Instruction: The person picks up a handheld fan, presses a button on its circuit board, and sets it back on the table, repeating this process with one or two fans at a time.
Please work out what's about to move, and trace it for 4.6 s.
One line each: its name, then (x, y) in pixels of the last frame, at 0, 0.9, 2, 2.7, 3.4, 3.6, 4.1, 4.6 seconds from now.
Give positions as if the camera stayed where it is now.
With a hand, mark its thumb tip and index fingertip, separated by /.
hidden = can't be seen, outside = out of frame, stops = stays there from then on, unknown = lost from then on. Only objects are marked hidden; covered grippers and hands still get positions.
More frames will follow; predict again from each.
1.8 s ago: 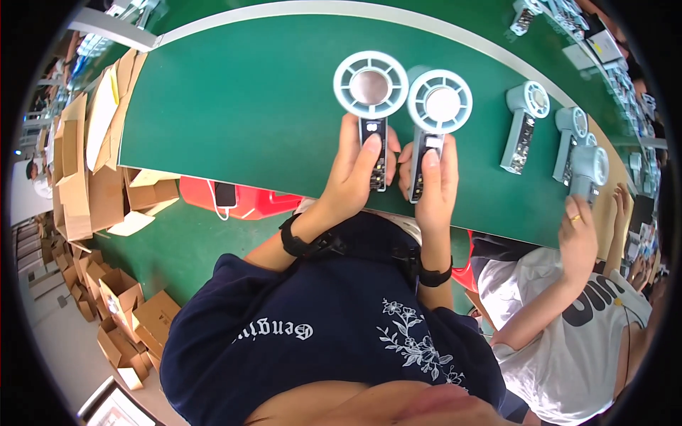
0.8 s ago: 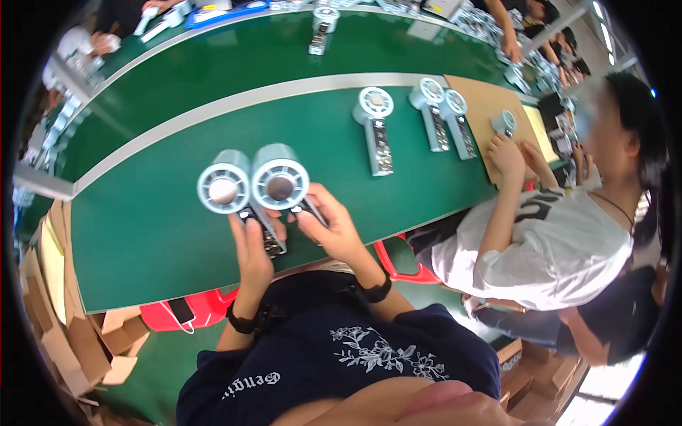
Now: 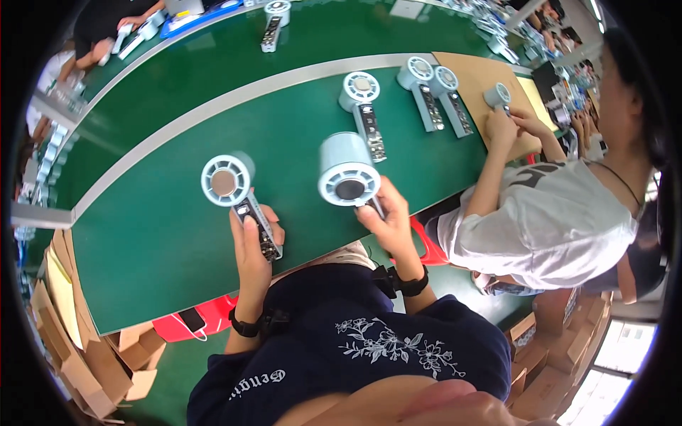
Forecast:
light blue handheld fan: (240, 202) (254, 191) (281, 193) (497, 63) (474, 47) (480, 51) (457, 45) (429, 26)
light blue handheld fan: (354, 183) (420, 131) stops
light blue handheld fan: hidden (486, 43) (486, 43) (486, 43) (486, 43) (486, 43) (468, 39) (445, 23)
left hand: (246, 216)/(254, 196) (258, 203)/(269, 183) (276, 218)/(274, 192) (323, 227)/(329, 208) (254, 255)/(263, 258) (259, 258)/(268, 257) (269, 244)/(276, 240) (272, 214)/(282, 207)
right hand: (358, 206)/(358, 183) (428, 142)/(411, 145) (292, 233)/(291, 218) (490, 68)/(497, 72) (490, 63)/(492, 54) (492, 66)/(491, 52) (465, 56)/(474, 52) (428, 37)/(435, 32)

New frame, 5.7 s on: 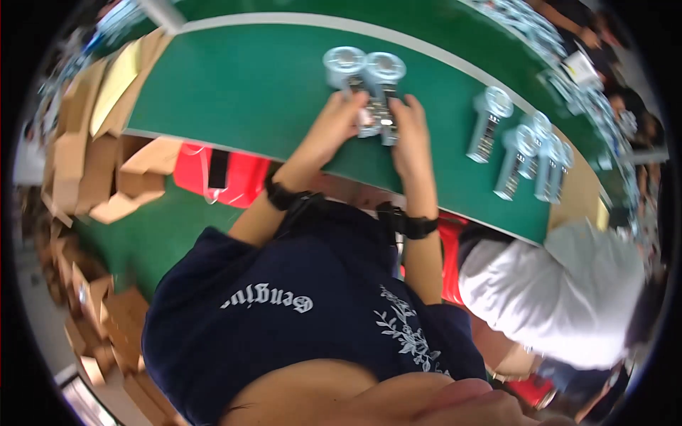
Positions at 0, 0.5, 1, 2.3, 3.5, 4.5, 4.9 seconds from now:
light blue handheld fan: (353, 85) (341, 78) (337, 76) (338, 81) (344, 84) stops
light blue handheld fan: (385, 92) (391, 101) (389, 109) (407, 104) (416, 119) stops
left hand: (360, 91)/(368, 97) (350, 89)/(352, 89) (344, 88)/(347, 86) (343, 92)/(354, 90) (351, 105)/(354, 80) (358, 104)/(364, 83) (355, 102)/(361, 84)
right hand: (396, 98)/(404, 95) (391, 118)/(395, 106) (395, 121)/(384, 120) (403, 119)/(401, 109) (413, 129)/(399, 117) (406, 133)/(395, 120) (405, 131)/(399, 119)

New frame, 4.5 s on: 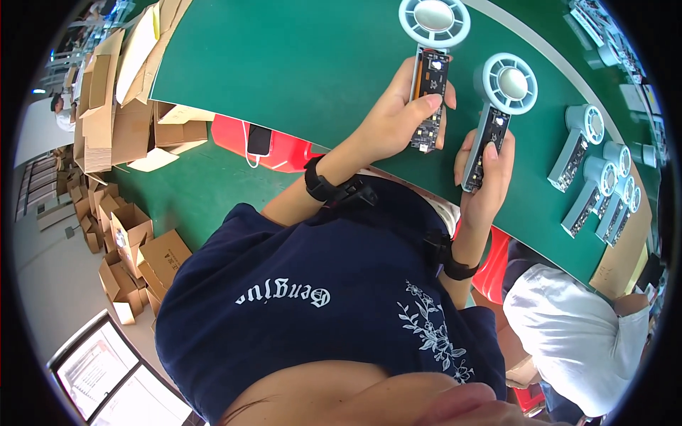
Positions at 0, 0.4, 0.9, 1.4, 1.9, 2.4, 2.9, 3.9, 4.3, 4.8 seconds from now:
light blue handheld fan: (432, 62) (430, 66) (436, 69) (438, 71) (434, 69) (436, 64) (436, 67) (440, 71) (466, 85) (541, 137)
light blue handheld fan: (497, 115) (502, 116) (498, 117) (503, 122) (501, 118) (502, 116) (506, 126) (524, 154) (571, 185) (633, 248)
left hand: (442, 97)/(449, 62) (438, 91)/(445, 62) (436, 96)/(445, 65) (438, 99)/(447, 66) (436, 94)/(446, 64) (437, 85)/(446, 63) (435, 83)/(446, 59) (442, 91)/(452, 62) (459, 96)/(478, 99) (550, 141)/(534, 168)
right hand: (494, 145)/(482, 119) (494, 142)/(487, 120) (495, 143)/(484, 119) (508, 146)/(488, 115) (509, 145)/(487, 116) (503, 137)/(476, 122) (513, 147)/(483, 125) (538, 177)/(505, 143) (566, 215)/(543, 178) (624, 246)/(618, 245)

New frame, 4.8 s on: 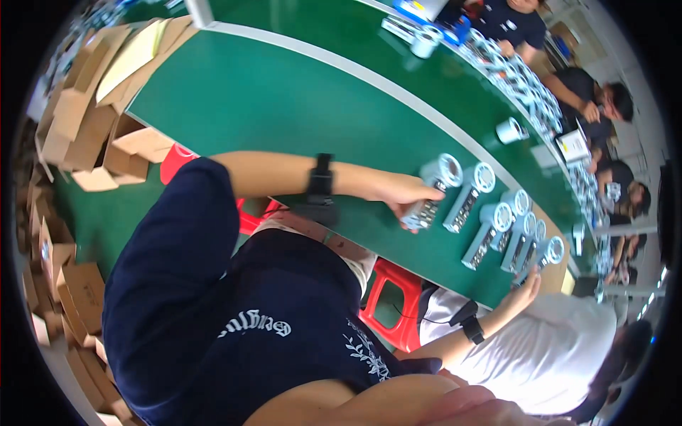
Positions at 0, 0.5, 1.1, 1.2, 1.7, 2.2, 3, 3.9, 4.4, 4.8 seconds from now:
light blue handheld fan: (542, 259) (544, 237) hidden hidden hidden hidden (542, 243) stops
light blue handheld fan: (510, 131) (510, 131) (510, 131) (510, 131) (467, 99) (332, 141) (345, 157) (356, 153) (361, 151) (364, 151)
left hand: (440, 191)/(430, 216) (414, 198)/(397, 205) (388, 238)/(401, 225) (389, 241)/(401, 229) (392, 228)/(400, 225) (383, 194)/(384, 168) (367, 179)/(376, 171) (340, 167)/(348, 167) (361, 178)/(369, 171) (377, 183)/(381, 173)
right hand: (536, 264)/(530, 266) (543, 246)/(536, 248) (524, 149)/(526, 141) (512, 128)/(514, 113) (488, 121)/(497, 113) (361, 146)/(372, 140) (456, 175)/(455, 143) unknown

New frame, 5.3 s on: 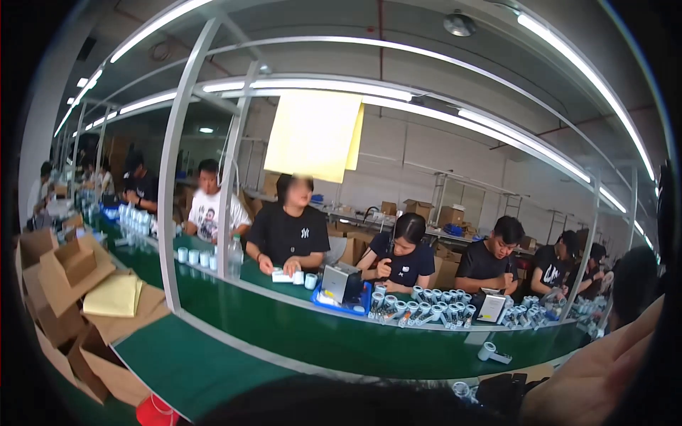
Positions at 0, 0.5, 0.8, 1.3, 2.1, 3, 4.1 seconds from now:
light blue handheld fan: (319, 415) (314, 413) (308, 423) (312, 420) (314, 422) (313, 421) (302, 415)
light blue handheld fan: (492, 354) (492, 354) (492, 354) (492, 354) (470, 352) (410, 342) (333, 424)
left hand: (326, 400)/(329, 392) (305, 411)/(311, 405) outside outside outside/(322, 425) outside/(323, 424) outside/(311, 417)
right hand: (617, 147)/(609, 111) (619, 216)/(619, 186) (650, 242)/(647, 209) (623, 313)/(619, 285) (478, 355)/(480, 344) (423, 345)/(422, 355) outside

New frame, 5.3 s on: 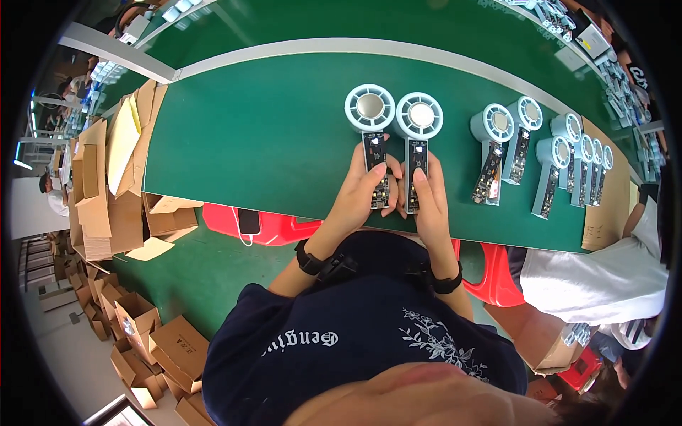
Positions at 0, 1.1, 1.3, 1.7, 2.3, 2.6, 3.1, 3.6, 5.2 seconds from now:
light blue handheld fan: (373, 138) (376, 140) (376, 141) (380, 145) (375, 148) (372, 147) (374, 144) (368, 145) (447, 158)
light blue handheld fan: (417, 146) (421, 150) (422, 151) (425, 154) (421, 158) (416, 158) (416, 157) (401, 155) (538, 175)
left hand: (380, 163)/(385, 136) (383, 166)/(389, 139) (384, 165)/(389, 139) (385, 166)/(389, 141) (377, 161)/(389, 141) (375, 161)/(388, 142) (376, 159)/(390, 142) (373, 158)/(383, 140) (421, 165)/(431, 148)
right hand: (419, 171)/(411, 150) (420, 172)/(412, 155) (421, 172)/(412, 155) (426, 171)/(415, 155) (423, 174)/(413, 161) (419, 175)/(414, 159) (420, 175)/(415, 159) (419, 174)/(416, 157) (527, 193)/(546, 185)

